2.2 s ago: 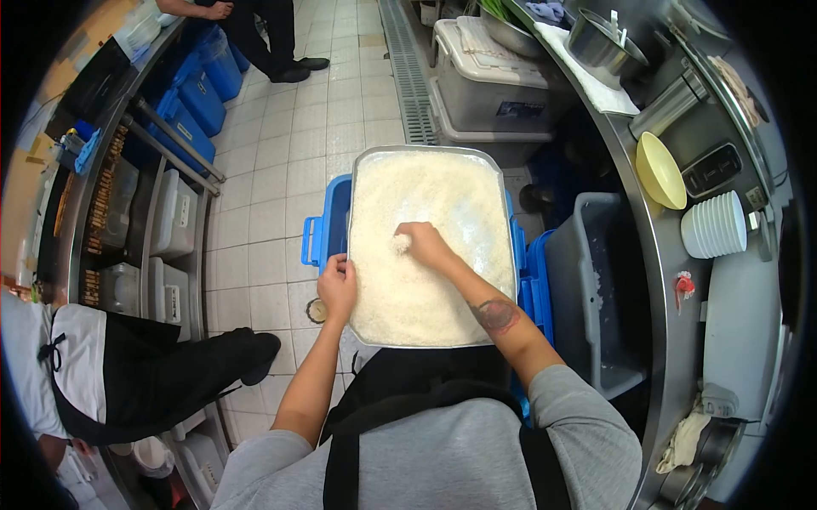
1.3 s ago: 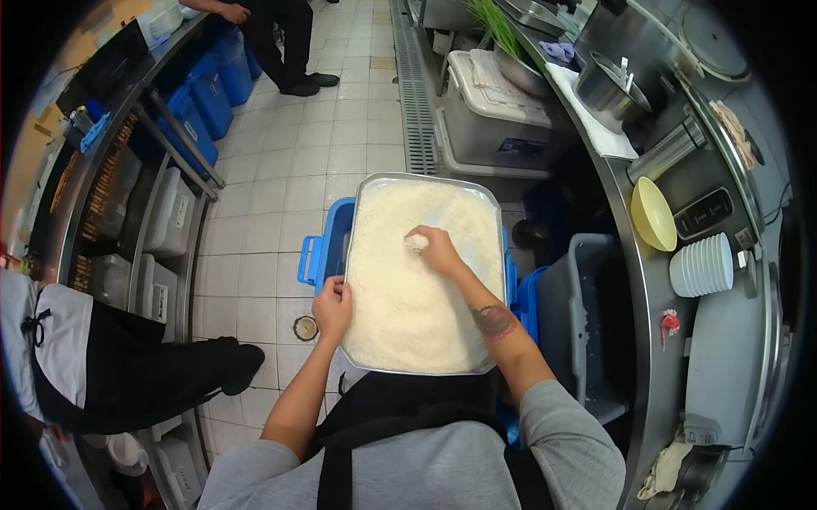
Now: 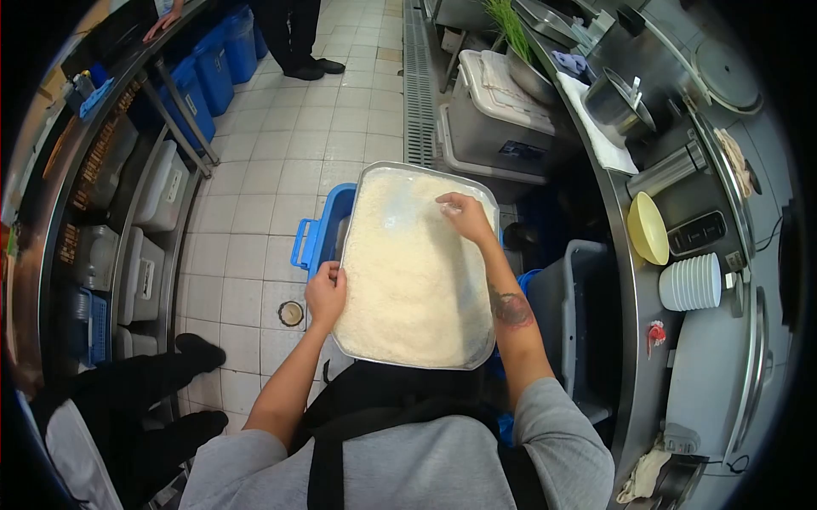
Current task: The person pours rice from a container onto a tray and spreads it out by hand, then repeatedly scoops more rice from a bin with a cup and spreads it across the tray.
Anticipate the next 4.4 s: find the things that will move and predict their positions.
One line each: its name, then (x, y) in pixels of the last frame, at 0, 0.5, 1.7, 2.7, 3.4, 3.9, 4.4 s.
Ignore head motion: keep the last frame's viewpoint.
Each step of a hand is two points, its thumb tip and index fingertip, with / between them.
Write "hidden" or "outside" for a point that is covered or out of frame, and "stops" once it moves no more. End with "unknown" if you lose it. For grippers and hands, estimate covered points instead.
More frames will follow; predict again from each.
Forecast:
right hand: (445, 212)/(442, 201) (446, 222)/(462, 203) (415, 199)/(425, 188) (437, 245)/(446, 239) (433, 309)/(438, 280) (426, 245)/(432, 225) (448, 271)/(449, 260)

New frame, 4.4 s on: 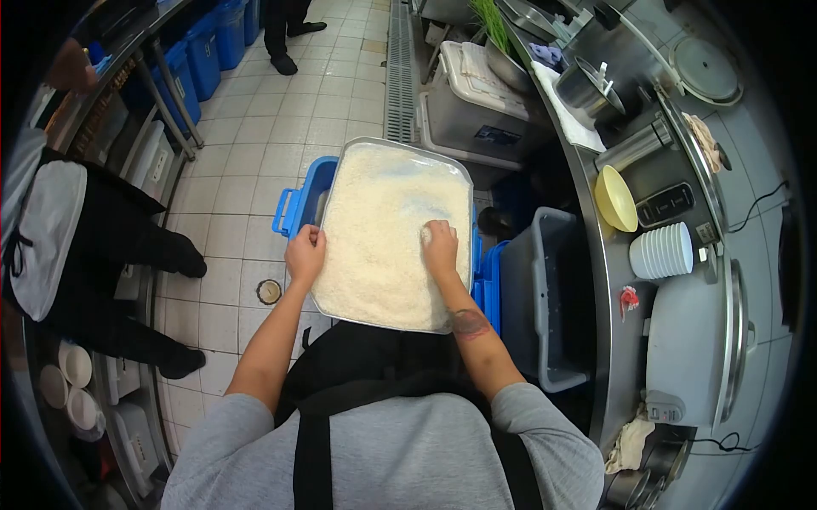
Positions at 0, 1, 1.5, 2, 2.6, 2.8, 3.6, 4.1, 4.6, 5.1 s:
right hand: (423, 238)/(423, 228) (389, 279)/(402, 250) (400, 264)/(406, 236) (405, 262)/(410, 233) (408, 246)/(416, 220) (406, 229)/(420, 209) (433, 236)/(434, 222) (415, 273)/(432, 252) (415, 268)/(429, 248) (415, 276)/(412, 258)

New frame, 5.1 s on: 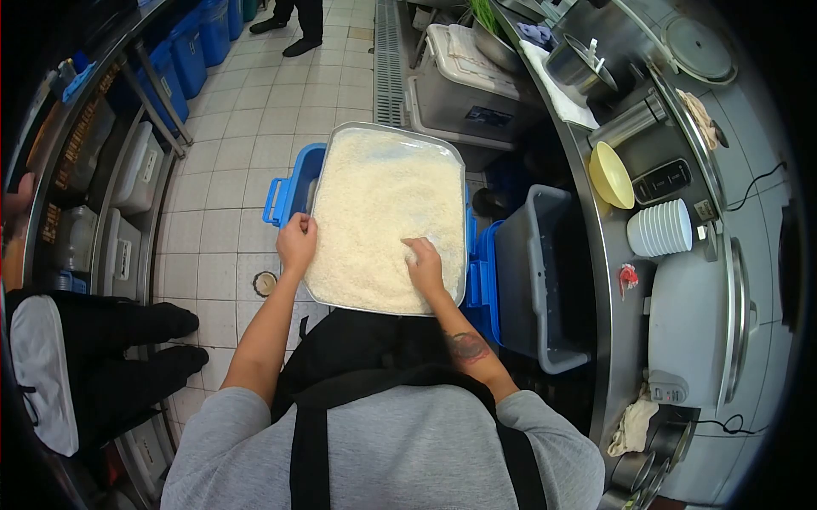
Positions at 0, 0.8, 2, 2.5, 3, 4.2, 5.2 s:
right hand: (409, 260)/(405, 242) (397, 247)/(400, 230) (400, 255)/(400, 235) (405, 233)/(403, 212) (405, 255)/(396, 238) (405, 251)/(411, 231) (404, 237)/(427, 211)

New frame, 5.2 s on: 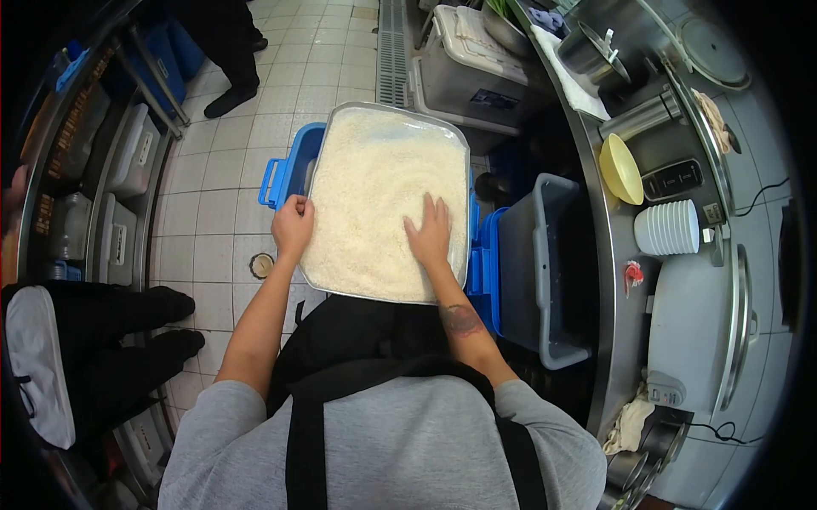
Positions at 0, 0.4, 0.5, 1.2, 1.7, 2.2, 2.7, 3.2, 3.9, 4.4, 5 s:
right hand: (405, 221)/(429, 195) (375, 237)/(386, 213) (383, 244)/(387, 222) (405, 227)/(416, 201) (378, 222)/(372, 205) (397, 243)/(398, 227) (423, 198)/(412, 183) (391, 231)/(395, 208) (376, 208)/(376, 191) (401, 231)/(397, 218) (400, 225)/(405, 202)

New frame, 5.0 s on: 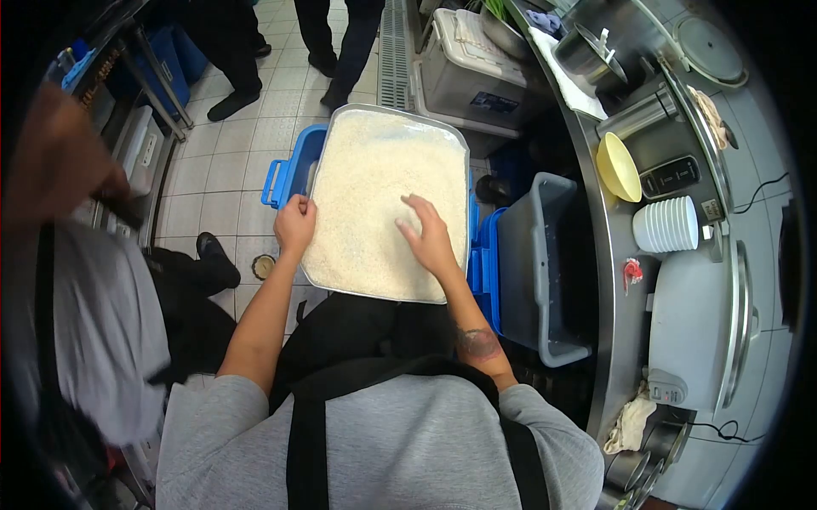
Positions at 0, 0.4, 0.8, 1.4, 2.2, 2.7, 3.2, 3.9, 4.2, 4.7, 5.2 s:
right hand: (399, 224)/(404, 202) (386, 270)/(377, 249) (388, 225)/(390, 207) (415, 205)/(419, 217) (400, 228)/(399, 225) (377, 241)/(370, 221) (398, 239)/(396, 228) (416, 199)/(416, 192) (394, 245)/(407, 216) (378, 228)/(382, 212) (383, 194)/(380, 183)

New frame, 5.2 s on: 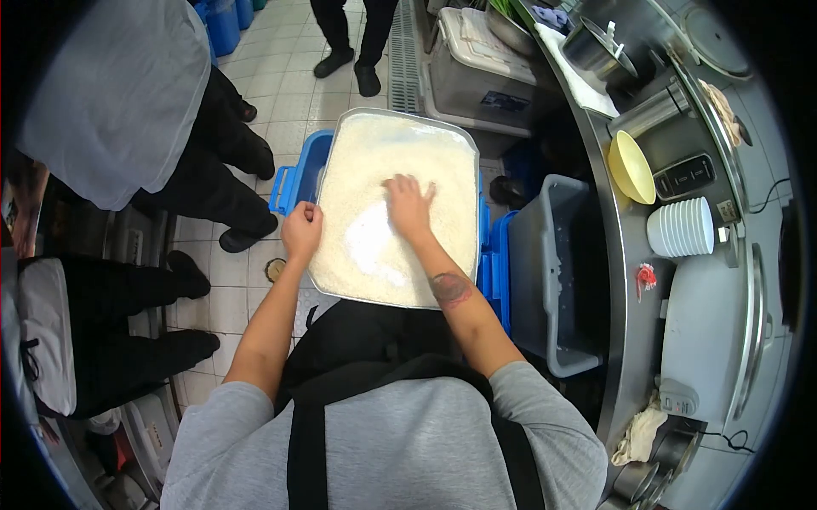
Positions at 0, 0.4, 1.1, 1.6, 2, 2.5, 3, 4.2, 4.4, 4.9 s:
right hand: (390, 199)/(387, 188) (393, 230)/(392, 217) (408, 235)/(415, 210) unknown

